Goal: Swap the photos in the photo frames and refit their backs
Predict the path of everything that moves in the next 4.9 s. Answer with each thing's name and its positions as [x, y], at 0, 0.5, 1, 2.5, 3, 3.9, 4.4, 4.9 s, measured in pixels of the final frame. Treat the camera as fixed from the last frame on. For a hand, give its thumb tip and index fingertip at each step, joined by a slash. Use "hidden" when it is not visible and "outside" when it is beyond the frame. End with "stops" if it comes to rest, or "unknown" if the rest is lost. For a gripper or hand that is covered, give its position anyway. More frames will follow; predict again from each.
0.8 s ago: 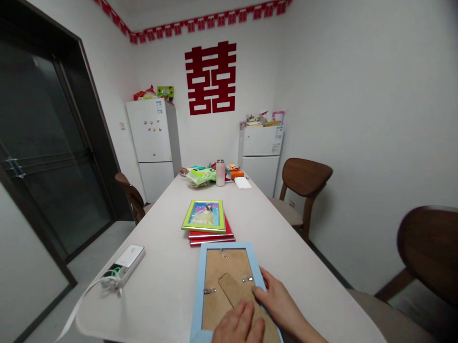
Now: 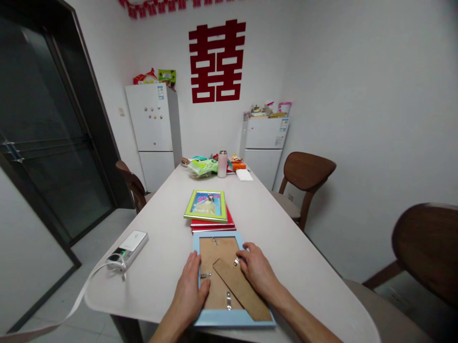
light blue photo frame: [225, 273] [225, 274] [223, 272] [219, 257] [223, 260] [235, 257] [239, 256] [241, 261]
brown backing board with stand: [225, 272] [225, 271] [222, 269] [219, 256] [205, 247] [169, 261] stops
pink photo with cream insert sheet: hidden hidden hidden hidden [228, 230] [233, 256] [210, 245] [205, 256]
left hand: [204, 281]/[201, 256] [201, 281]/[202, 256] [200, 281]/[199, 255] [200, 260]/[200, 240] [192, 242]/[195, 245] [205, 261]/[200, 243] [204, 244]/[199, 221] [185, 265]/[178, 243]
right hand: [243, 259]/[236, 256] [242, 257]/[235, 252] [206, 265]/[204, 264] [225, 268]/[222, 252] [215, 251]/[212, 241] [251, 243]/[251, 228] [254, 241]/[254, 227] [257, 246]/[256, 238]

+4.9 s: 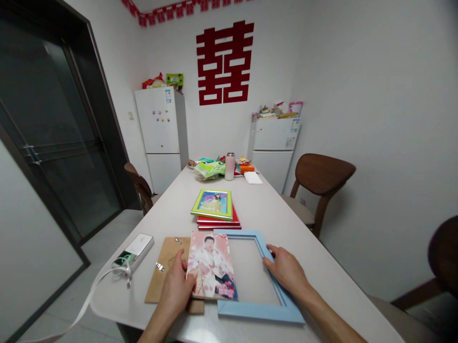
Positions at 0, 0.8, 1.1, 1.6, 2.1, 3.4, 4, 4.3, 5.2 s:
light blue photo frame: [250, 272] [249, 269] [249, 269] [249, 269] [249, 269] [249, 269] [249, 269] [245, 262] [246, 260]
brown backing board with stand: [172, 270] [172, 270] [172, 270] [172, 270] [172, 270] [206, 254] [246, 265] stops
pink photo with cream insert sheet: [211, 265] [214, 253] [226, 255] [248, 265] [247, 266] [242, 240] hidden hidden hidden
left hand: [190, 273]/[183, 249] [217, 285]/[222, 255] [220, 257]/[217, 245] [235, 298]/[232, 270] [237, 295]/[239, 280] [205, 289]/[198, 253] [245, 300]/[240, 268] [239, 291]/[242, 277] [242, 318]/[239, 298]
right hand: [268, 256]/[266, 246] [228, 245]/[223, 236] [243, 248]/[242, 237] [262, 248]/[257, 235] [254, 253]/[250, 251] [233, 270]/[225, 242] [269, 287]/[262, 269] [267, 290]/[259, 276] [261, 254]/[256, 256]

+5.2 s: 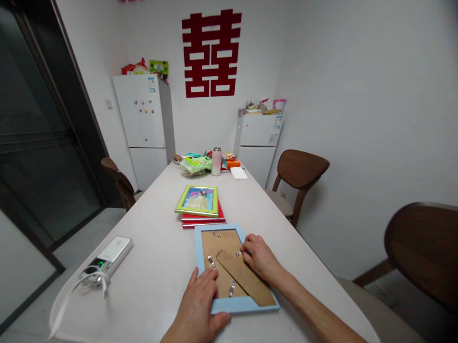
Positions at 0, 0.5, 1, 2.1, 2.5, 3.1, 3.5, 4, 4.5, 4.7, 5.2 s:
light blue photo frame: [228, 264] [228, 267] [227, 268] [226, 267] [226, 265] [252, 251] [271, 237] stops
lime green photo frame: [198, 200] [198, 200] [198, 200] [198, 200] [198, 200] [198, 200] [198, 200] [198, 200] [197, 199] [198, 207] [207, 245]
brown backing board with stand: [228, 262] [229, 265] [227, 267] [226, 266] [225, 265] [254, 248] hidden hidden hidden hidden hidden
blue photo of woman in gown with cream insert sheet: [198, 199] [198, 199] [198, 199] [198, 199] [198, 199] [198, 199] [198, 199] [198, 199] [197, 198] [198, 206] [209, 243]
left hand: [225, 321]/[222, 300] [225, 324]/[222, 301] [224, 325]/[221, 298] [223, 323]/[221, 305] [222, 321]/[220, 305] [242, 295]/[237, 291] [261, 251]/[245, 229] [252, 258]/[252, 241] unknown
right hand: [245, 251]/[240, 253] [246, 254]/[243, 258] [218, 235]/[216, 239] [209, 264]/[209, 269] [240, 298]/[226, 303] [266, 262]/[250, 260] [285, 238]/[287, 227] [284, 228]/[280, 224] [207, 219]/[204, 212] [206, 227]/[203, 222] [222, 231]/[223, 216]

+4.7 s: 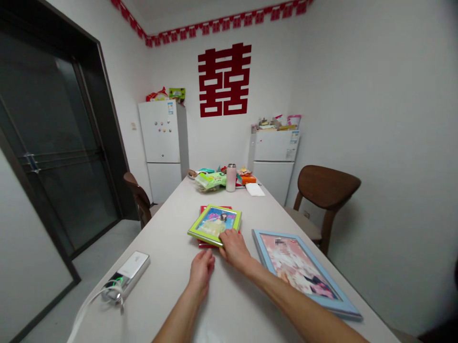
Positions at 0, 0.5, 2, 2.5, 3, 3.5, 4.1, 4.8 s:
lime green photo frame: [215, 225] [228, 269] [227, 309] [226, 308] [227, 307] [229, 307] [237, 308] [237, 308]
brown backing board with stand: hidden hidden [226, 307] [226, 306] [228, 304] [228, 304] [227, 291] [167, 297]
blue photo of woman in gown with cream insert sheet: [215, 224] [231, 268] hidden hidden hidden hidden hidden [229, 295]
left hand: [212, 247]/[212, 250] [221, 294]/[220, 273] [196, 312]/[195, 280] [195, 313]/[195, 281] [196, 314]/[196, 281] [199, 314]/[197, 279] [211, 288]/[210, 276] [160, 284]/[162, 286]
right hand: [224, 247]/[221, 242] [245, 255]/[243, 238] [238, 291]/[233, 291] [204, 294]/[203, 298] [217, 266]/[215, 267] [223, 278]/[219, 265] [235, 299]/[230, 290] [241, 331]/[232, 301]

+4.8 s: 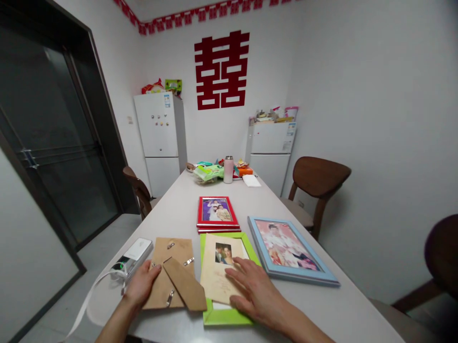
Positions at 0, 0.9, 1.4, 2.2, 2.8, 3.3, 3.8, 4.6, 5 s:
blue photo of woman in gown with cream insert sheet: [225, 269] [235, 270] [219, 259] [198, 273] [224, 265] [240, 263] [233, 270] stops
left hand: [164, 263]/[166, 266] [246, 316]/[233, 279] [224, 287]/[218, 252] [182, 272]/[178, 260] [208, 273]/[212, 262] [216, 278]/[217, 269] [217, 304]/[214, 275] [225, 324]/[219, 281] [162, 312]/[158, 284]
right hand: [236, 297]/[229, 275] [263, 274]/[257, 250] [248, 257]/[248, 234] [230, 272]/[223, 263] unknown

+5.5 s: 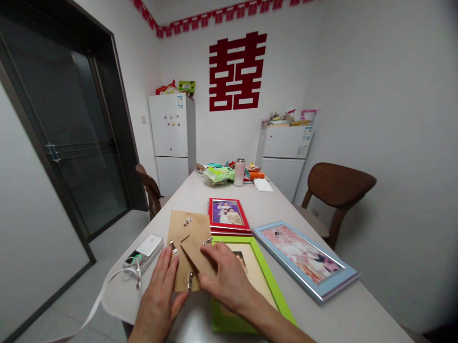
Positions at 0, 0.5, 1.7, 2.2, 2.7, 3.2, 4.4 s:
lime green photo frame: [247, 281] [247, 281] [245, 273] [243, 272] [243, 272] [244, 273] [321, 234]
brown backing board with stand: [190, 250] [244, 275] [244, 272] [242, 271] [242, 272] [243, 274] hidden
blue photo of woman in gown with cream insert sheet: [246, 277] hidden hidden hidden hidden hidden [310, 233]
left hand: [182, 287]/[181, 258] [237, 313]/[233, 286] [242, 330]/[237, 301] [239, 329]/[236, 290] [237, 328]/[236, 292] [237, 331]/[233, 289] [322, 248]/[296, 224]
right hand: [205, 277]/[200, 252] [264, 298]/[251, 280] [254, 309]/[245, 309] [242, 287]/[233, 285] [228, 277]/[225, 277] [231, 242]/[231, 245] [322, 238]/[316, 225]

